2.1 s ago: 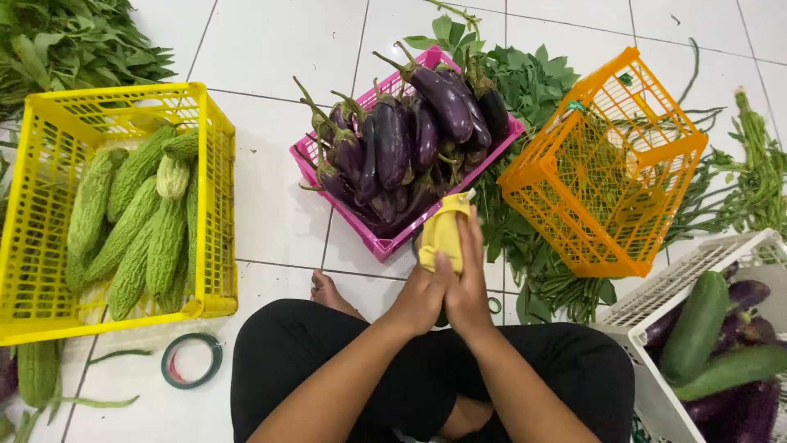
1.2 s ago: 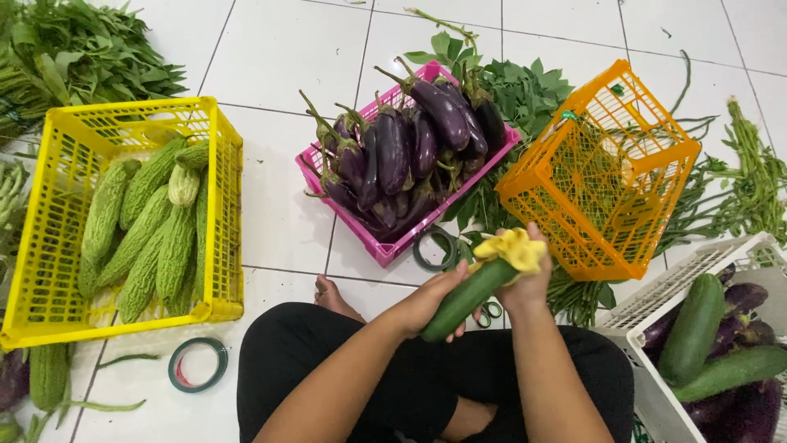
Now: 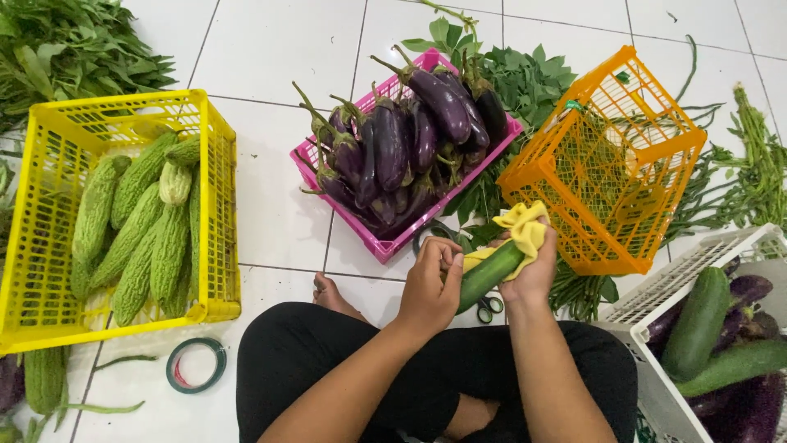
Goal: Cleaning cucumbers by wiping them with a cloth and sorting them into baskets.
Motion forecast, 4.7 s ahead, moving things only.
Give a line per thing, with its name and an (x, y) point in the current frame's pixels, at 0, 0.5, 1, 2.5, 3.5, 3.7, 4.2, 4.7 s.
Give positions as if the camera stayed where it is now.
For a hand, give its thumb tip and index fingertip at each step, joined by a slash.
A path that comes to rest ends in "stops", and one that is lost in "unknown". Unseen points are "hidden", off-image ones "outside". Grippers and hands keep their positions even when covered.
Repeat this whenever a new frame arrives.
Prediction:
yellow cloth: (523, 230) (531, 231) (533, 231) (495, 258) (496, 252) (508, 250) (501, 245) (496, 233)
short dark green cucumber: (484, 276) (491, 273) (493, 271) (481, 240) (473, 287) (479, 291) (473, 288) (472, 277)
left hand: (459, 257)/(450, 269) (459, 258)/(455, 263) (458, 257)/(472, 250) (471, 266)/(475, 223) (466, 304)/(454, 301) (474, 321)/(465, 313) (466, 306)/(460, 301) (483, 306)/(473, 286)
right hand: (550, 220)/(528, 223) (556, 222)/(533, 221) (559, 224)/(534, 221) (506, 259)/(523, 227) (479, 238)/(490, 242) (494, 227)/(505, 235) (486, 224)/(496, 233) (503, 224)/(506, 215)

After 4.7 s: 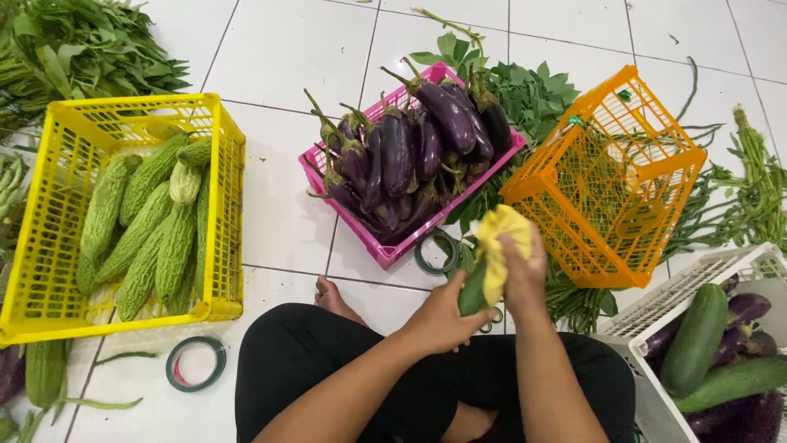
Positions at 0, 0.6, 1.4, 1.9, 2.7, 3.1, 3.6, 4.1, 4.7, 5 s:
yellow cloth: (500, 244) (505, 231) (517, 239) (459, 273) (470, 259) (468, 247) (488, 254) (482, 259) (543, 263) (513, 264)
short dark green cucumber: (476, 285) (487, 287) (490, 302) (425, 235) hidden hidden (482, 239) (485, 228) (516, 270) (461, 263)
left hand: (487, 314)/(477, 295) (479, 325)/(488, 268) (470, 343)/(490, 269) (445, 241)/(411, 212) (443, 260)/(465, 247) (469, 279)/(468, 261) (471, 286)/(475, 249) (469, 286)/(470, 253) (514, 311)/(485, 283) (451, 266)/(443, 255)
right hand: (507, 235)/(510, 226) (519, 231)/(523, 207) (532, 229)/(533, 221) (484, 254)/(471, 250) (470, 245)/(482, 210) (463, 250)/(484, 212) (506, 253)/(516, 229) (483, 261)/(514, 226) (551, 246)/(549, 227) (538, 247)/(524, 234)

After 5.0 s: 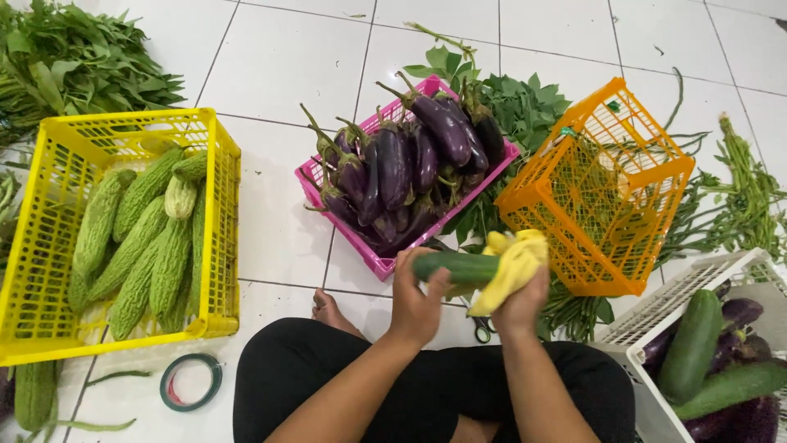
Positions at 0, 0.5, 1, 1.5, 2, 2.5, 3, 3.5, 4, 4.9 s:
yellow cloth: (512, 267) (437, 294) (482, 253) (491, 255) (565, 277) (511, 262) (512, 285) (533, 286) (509, 258) (443, 290)
short dark green cucumber: (460, 267) (435, 245) (460, 265) (486, 286) (513, 308) (482, 290) (485, 313) (494, 319) (471, 291) (424, 245)
left hand: (450, 270)/(442, 259) (427, 260)/(430, 217) (486, 305)/(468, 249) (483, 327)/(477, 274) (496, 347)/(500, 300) (484, 320)/(461, 296) (484, 343)/(463, 348) (491, 362)/(472, 361) (479, 309)/(455, 268) (423, 240)/(411, 223)
right hand: (536, 249)/(521, 236) (425, 308)/(443, 263) (492, 259)/(501, 235) (500, 248)/(515, 219) (602, 261)/(575, 248) (528, 237)/(520, 231) (541, 265)/(527, 256) (566, 270)/(540, 252) (503, 230)/(511, 234) (426, 288)/(437, 254)

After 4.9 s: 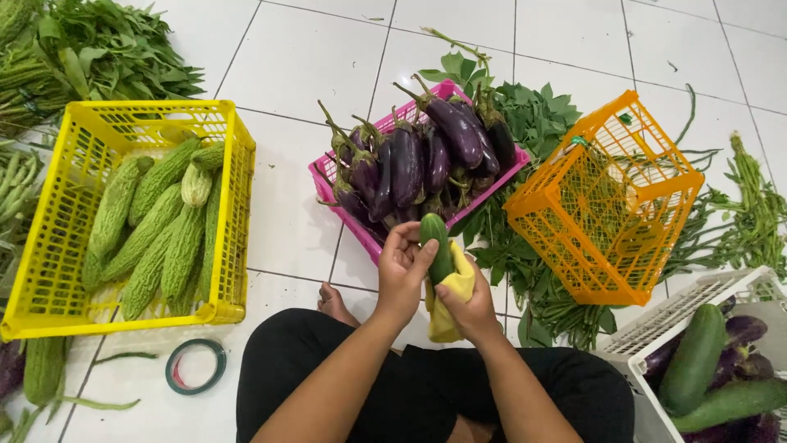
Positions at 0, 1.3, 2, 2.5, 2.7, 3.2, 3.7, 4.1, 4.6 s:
yellow cloth: (451, 293) (552, 261) (545, 278) (516, 277) (542, 287) (523, 278) (512, 277) (448, 277) (534, 257)
short dark green cucumber: (435, 247) (513, 277) (492, 291) (480, 295) (499, 303) (484, 300) (475, 295) (446, 225) (499, 283)
left hand: (436, 242)/(424, 225) (482, 324)/(502, 262) (490, 314)/(484, 289) (483, 309)/(463, 308) (493, 324)/(482, 328) (488, 329)/(466, 316) (468, 320)/(463, 290) (446, 282)/(430, 244) (490, 301)/(490, 275)
right hand: (434, 290)/(446, 257) (553, 256)/(568, 233) (541, 275)/(535, 268) (506, 243)/(512, 265) (574, 261)/(553, 272) (527, 252)/(532, 254) (509, 242)/(509, 251) (449, 284)/(453, 239) (563, 254)/(541, 244)

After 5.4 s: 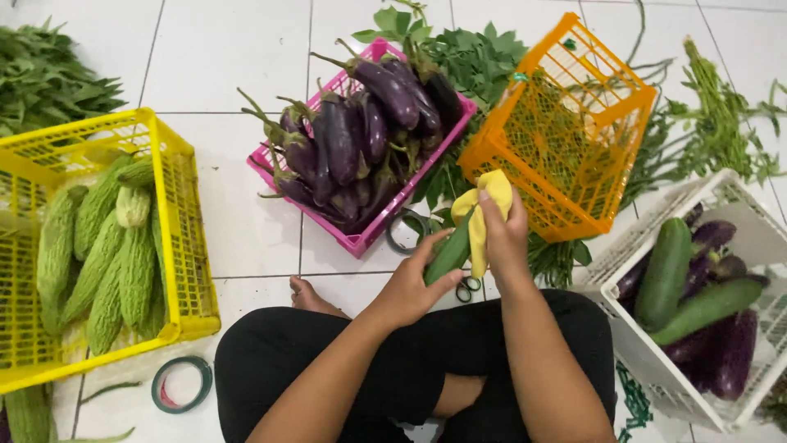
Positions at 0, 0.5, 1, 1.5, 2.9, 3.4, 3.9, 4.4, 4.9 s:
yellow cloth: (484, 212) (428, 303) (488, 286) (475, 314) (465, 289) (447, 280) (436, 271) (454, 283) (456, 289)
short dark green cucumber: (451, 250) (434, 256) (472, 300) (492, 307) (727, 278) (753, 292) (753, 292) (753, 292) (730, 287)
left hand: (461, 277)/(452, 232) (433, 265)/(434, 224) (496, 351)/(468, 249) (452, 329)/(473, 272) (444, 307)/(451, 277) (422, 298)/(433, 268) (412, 295)/(422, 266) (434, 304)/(438, 280) (433, 308)/(439, 281)
right hand: (482, 193)/(486, 180) (448, 260)/(419, 262) (485, 270)/(518, 228) (475, 305)/(477, 286) (652, 302)/(695, 284) (760, 390)/outside (765, 411)/outside (655, 303)/(704, 298) (713, 297)/(739, 285)

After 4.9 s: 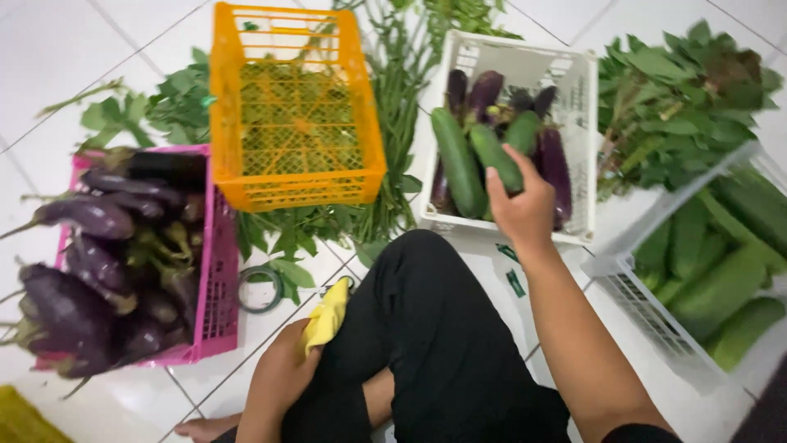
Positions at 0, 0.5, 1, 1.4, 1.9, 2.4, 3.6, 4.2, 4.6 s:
yellow cloth: (326, 316) (328, 315) (325, 317) (326, 318) (324, 322) (329, 316) (316, 316) (324, 311) (306, 308)
short dark green cucumber: (496, 159) (352, 124) (347, 142) stops
thick dark green cucumber: (457, 161) (457, 161) (453, 149) (443, 136) (306, 132) (318, 132) stops
long green cucumber: (520, 138) (520, 138) (520, 138) (520, 138) (520, 138) (520, 138) (293, 126) (290, 134) (290, 134)
left hand: (315, 354)/(306, 323) (317, 352)/(309, 322) (317, 348)/(309, 324) (322, 334)/(314, 323) (330, 344)/(315, 331) (352, 352)/(319, 328) (327, 336)/(317, 337) (347, 339)/(322, 333) (321, 341)/(318, 333)
right hand: (493, 174)/(504, 148) (344, 161)/(346, 106) (449, 185)/(477, 153) (435, 153)/(462, 143) (282, 131)/(311, 116) (420, 155)/(437, 133) (283, 146)/(303, 138) (527, 198)/(528, 188) (646, 240)/(704, 228)

